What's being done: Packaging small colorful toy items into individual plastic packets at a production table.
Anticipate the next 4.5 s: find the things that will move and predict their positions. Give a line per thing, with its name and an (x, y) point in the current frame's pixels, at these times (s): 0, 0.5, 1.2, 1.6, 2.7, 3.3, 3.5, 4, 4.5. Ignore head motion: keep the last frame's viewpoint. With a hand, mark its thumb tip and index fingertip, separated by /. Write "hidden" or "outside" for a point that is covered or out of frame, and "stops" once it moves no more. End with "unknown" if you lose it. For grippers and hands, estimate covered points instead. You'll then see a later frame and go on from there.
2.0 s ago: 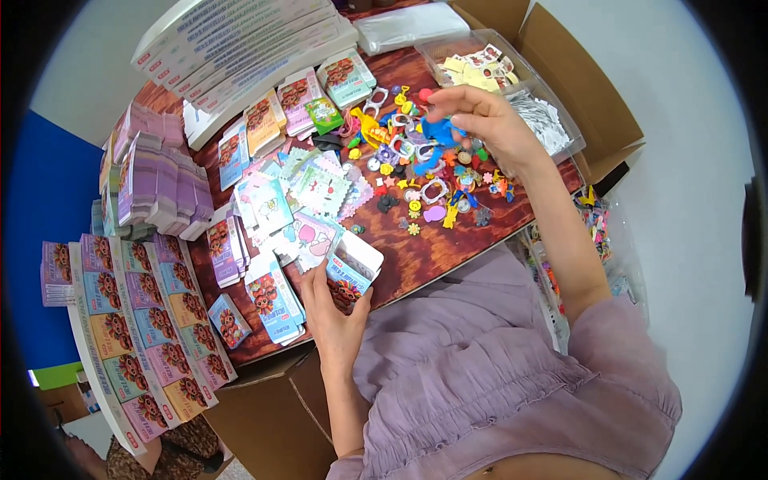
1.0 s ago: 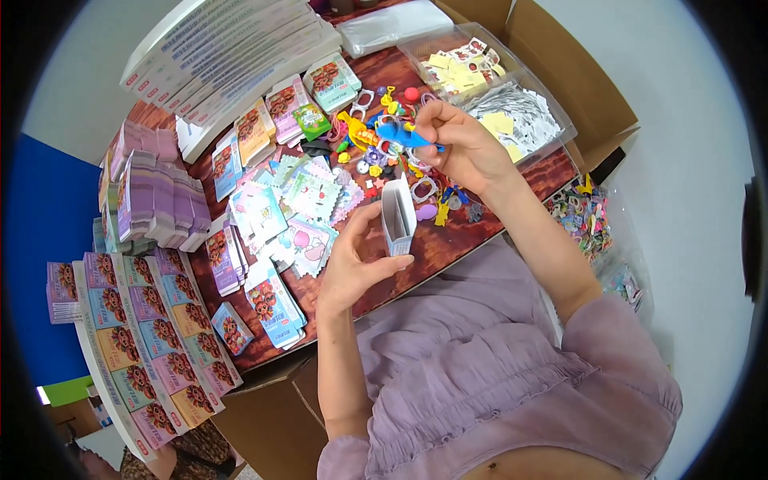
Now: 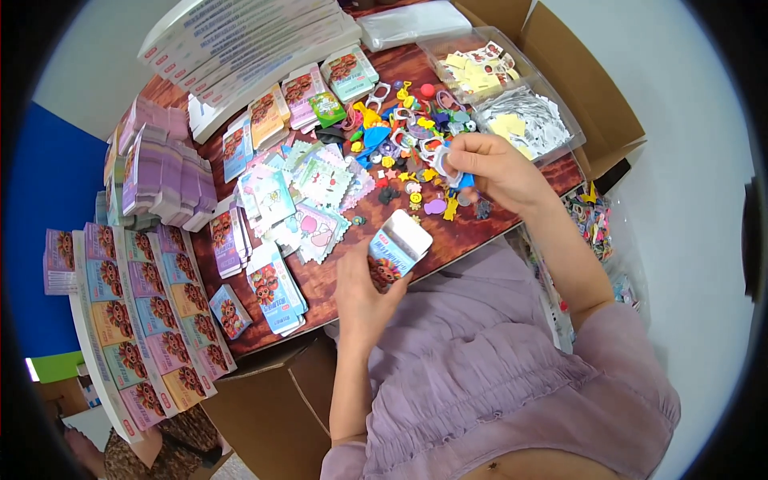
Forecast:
light blue printed carton: (396, 251) (374, 274) (382, 263) (377, 254) (405, 252) (399, 253) (397, 257) (398, 257) (398, 249)
white ring and blue toy bunch: (451, 169) (379, 244) hidden hidden (407, 247) (401, 248) (398, 251) (401, 252) (399, 244)
left hand: (403, 278)/(372, 239) (394, 287)/(354, 255) (391, 284)/(358, 248) (391, 277)/(354, 244) (410, 278)/(389, 233) (404, 280)/(381, 236) (404, 282)/(379, 237) (405, 281)/(381, 238) (404, 274)/(373, 232)
right hand: (447, 158)/(448, 172) (397, 252)/(388, 238) (398, 261)/(396, 248) (393, 254)/(377, 237) (543, 134)/(547, 133) (520, 141)/(526, 138) (526, 137)/(531, 134) (510, 131)/(518, 124) (522, 122)/(526, 124)

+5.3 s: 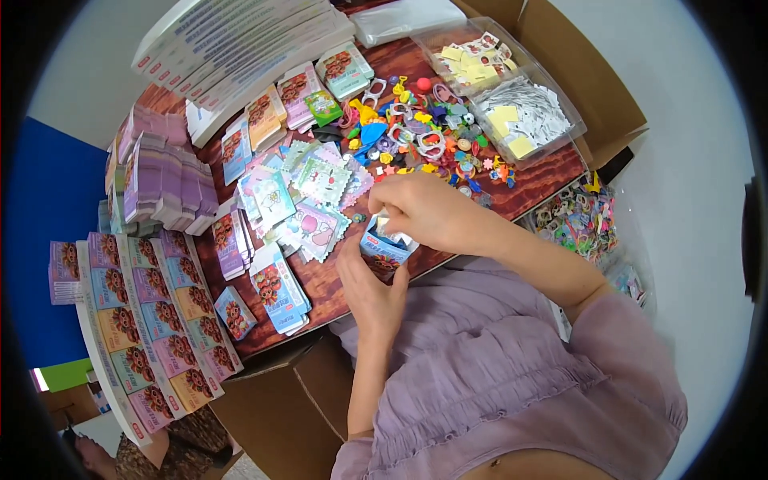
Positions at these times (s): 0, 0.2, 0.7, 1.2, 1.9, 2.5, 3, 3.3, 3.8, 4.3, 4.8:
light blue printed carton: (385, 248) (380, 254) (372, 241) (359, 254) (394, 265) (395, 271) (398, 288) (394, 290) (380, 301) (228, 311) (228, 320)
light blue printed carton: (277, 288) (277, 288) (277, 288) (277, 288) (277, 288) (277, 288) (277, 288) (277, 288) (277, 288) (281, 298) (365, 315)
white label and yellow sticker: (389, 228) (382, 231) (365, 228) (361, 244) hidden hidden hidden hidden hidden hidden hidden
left hand: (399, 264)/(357, 234) (401, 262)/(357, 236) (395, 260)/(348, 240) (385, 264)/(336, 247) (385, 274)/(355, 251) (388, 278)/(363, 253) (390, 290)/(355, 263) (386, 289)/(354, 262) (356, 293)/(344, 277) (226, 313)/(206, 308) (381, 322)/(368, 281)
right hand: (386, 226)/(388, 218) (384, 225)/(379, 216) (391, 260)/(384, 238) (388, 274)/(375, 254) (382, 243)/(383, 240) (395, 245)/(384, 233) (385, 256)/(386, 254) (402, 269)/(390, 263) (380, 275)/(370, 270) (283, 283)/(263, 266) (352, 300)/(351, 289)

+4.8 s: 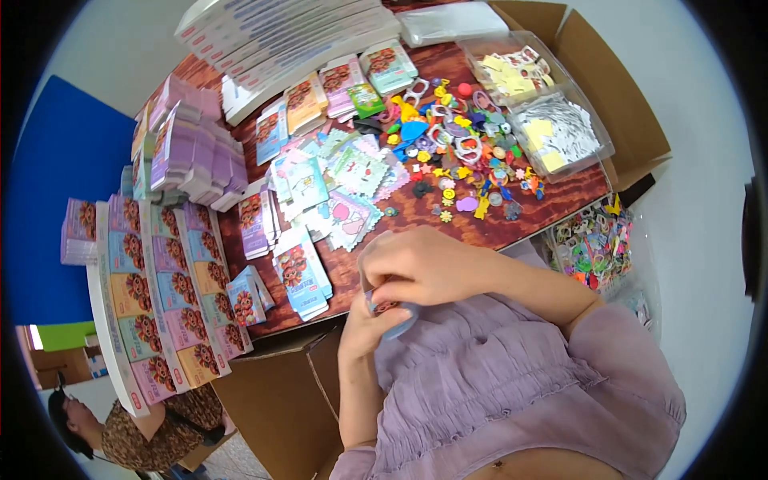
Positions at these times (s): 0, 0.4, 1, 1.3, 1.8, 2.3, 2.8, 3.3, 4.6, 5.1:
light blue printed carton: (390, 306) (419, 270) (433, 267) (433, 273) (429, 278) (361, 260) (369, 258) (399, 253) stops
green scalloped card: (359, 172) (359, 172) (359, 172) (359, 172) (359, 172) (359, 172) (358, 158) (412, 234) hidden hidden
white plastic ring toy: (468, 149) (468, 149) (468, 149) (468, 149) (468, 149) (468, 149) (468, 149) (468, 149) (456, 116) (468, 139)
left hand: (404, 315)/(394, 274) (407, 275)/(414, 253) (421, 285)/(404, 256) (420, 282)/(392, 248) (419, 281)/(391, 244) (396, 266)/(340, 232) (394, 276)/(345, 246) (404, 274)/(368, 239) stops
right hand: (381, 289)/(381, 279) (420, 242)/(416, 245) (437, 247)/(434, 240) (431, 252)/(428, 246) (440, 257)/(431, 248) (393, 233)/(389, 227) (390, 171)/(376, 160) (416, 234)/(419, 231) (458, 107)/(449, 111) (401, 107)/(406, 104)

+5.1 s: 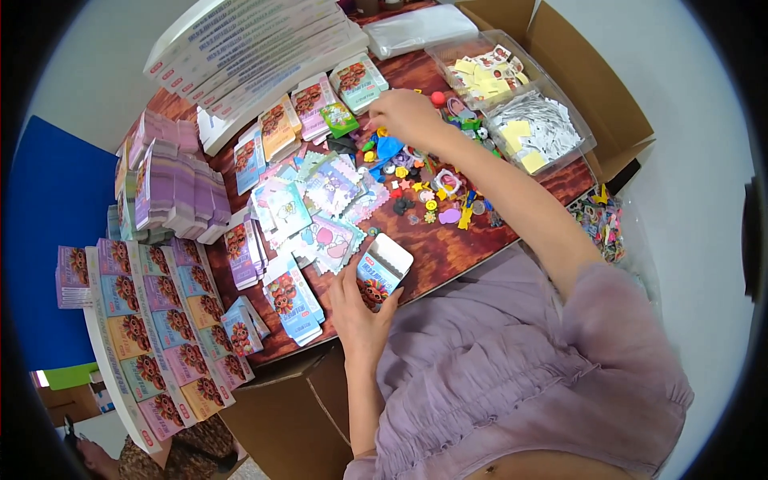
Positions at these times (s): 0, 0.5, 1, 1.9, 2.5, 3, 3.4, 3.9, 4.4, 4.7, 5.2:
light blue printed carton: (382, 270) (396, 256) (390, 272) (412, 260) (416, 256) (409, 258) (408, 255) (407, 255) (409, 256) (422, 247) (405, 270)
white plastic ring toy: (443, 151) (460, 181) (399, 242) hidden hidden hidden hidden hidden hidden hidden hidden
pink ring toy: (366, 128) (436, 181) hidden hidden hidden hidden hidden hidden hidden hidden hidden
white label and yellow sticker: hidden hidden hidden hidden hidden (566, 127) (544, 119) (544, 119) (520, 130) (520, 148) (409, 248)
left hand: (397, 292)/(355, 260) (408, 280)/(368, 250) (410, 280)/(368, 255) (427, 280)/(391, 252) (431, 278)/(397, 245) (424, 280)/(388, 245) (423, 276)/(388, 243) (422, 279)/(385, 243) (423, 278)/(386, 243) (431, 269)/(392, 236) (421, 279)/(380, 252)
right hand: (373, 123)/(378, 120) (432, 163)/(434, 175) (398, 247)/(389, 233) (546, 131)/(545, 131) (555, 133)/(560, 133) (562, 122)/(564, 124) (537, 123)/(543, 117) (536, 126)/(538, 122) (529, 132)/(532, 125) (523, 141)/(523, 138) (414, 250)/(415, 241)

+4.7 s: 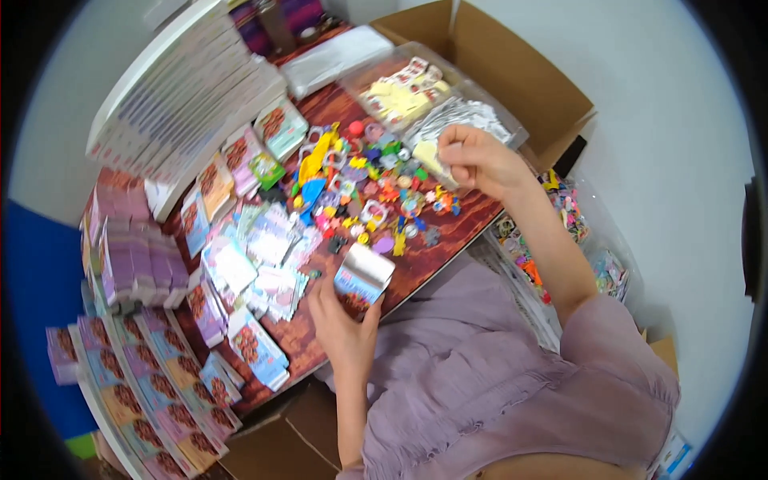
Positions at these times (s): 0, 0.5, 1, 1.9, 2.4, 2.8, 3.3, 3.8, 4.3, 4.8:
light blue printed carton: (362, 280) (352, 303) (332, 305) (371, 322) (378, 322) (378, 331) (218, 382) stops
light blue printed carton: (257, 348) (257, 348) (257, 348) (257, 348) (257, 348) (257, 348) (257, 348) (294, 371) (342, 340) (353, 312)
white label and yellow sticker: (439, 163) (346, 286) hidden hidden hidden hidden hidden hidden hidden hidden
left hand: (377, 299)/(331, 275) (369, 309)/(323, 293) (360, 306)/(308, 299) (359, 324)/(328, 303) (368, 325)/(330, 298) (363, 332)/(352, 310) (205, 386)/(189, 377) (318, 378)/(288, 350) (343, 347)/(342, 320) (346, 331)/(320, 310)
right hand: (441, 155)/(441, 151) (351, 287)/(350, 278) (346, 297)/(330, 284) (368, 298)/(359, 294) (368, 298)/(367, 295) (376, 313)/(369, 308) (281, 355)/(266, 343) (286, 364)/(280, 358) (337, 322)/(326, 326) (353, 290)/(348, 280)

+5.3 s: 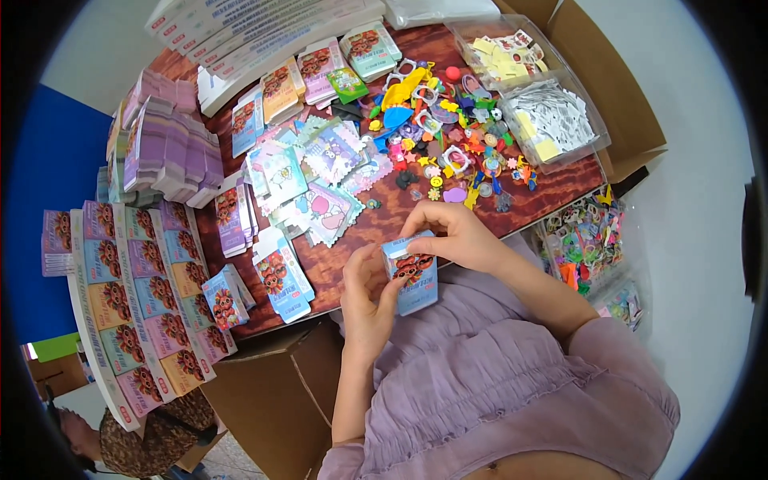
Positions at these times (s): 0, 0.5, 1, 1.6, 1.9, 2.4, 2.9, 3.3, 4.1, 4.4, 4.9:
light blue printed carton: (412, 274) (409, 283) (341, 278) (346, 256) (360, 248) (356, 263) (384, 260) (381, 257) (370, 253) stops
pink scalloped card: hidden hidden hidden (339, 153) (383, 188) (388, 237) (401, 243) (390, 243) (370, 243) stops
white ring toy with pink center: (455, 158) (455, 158) (455, 158) (455, 158) (455, 158) (455, 158) (455, 158) (455, 158) (483, 133) (488, 149) (469, 147)
left hand: (400, 281)/(370, 246) (398, 285)/(372, 246) (385, 277)/(324, 239) (374, 278)/(323, 252) (381, 271)/(331, 243) (374, 276)/(329, 243) (394, 282)/(356, 241) (401, 274)/(358, 236) (392, 278)/(350, 242) stops
right hand: (412, 247)/(408, 246) (427, 258)/(411, 249) (374, 249)/(368, 242) (364, 153)/(354, 140) (390, 166)/(395, 173) (401, 231)/(422, 223) (399, 242)/(405, 233) (405, 251)/(395, 246) (480, 150)/(492, 148) (480, 156)/(492, 160) (473, 157)/(474, 151)

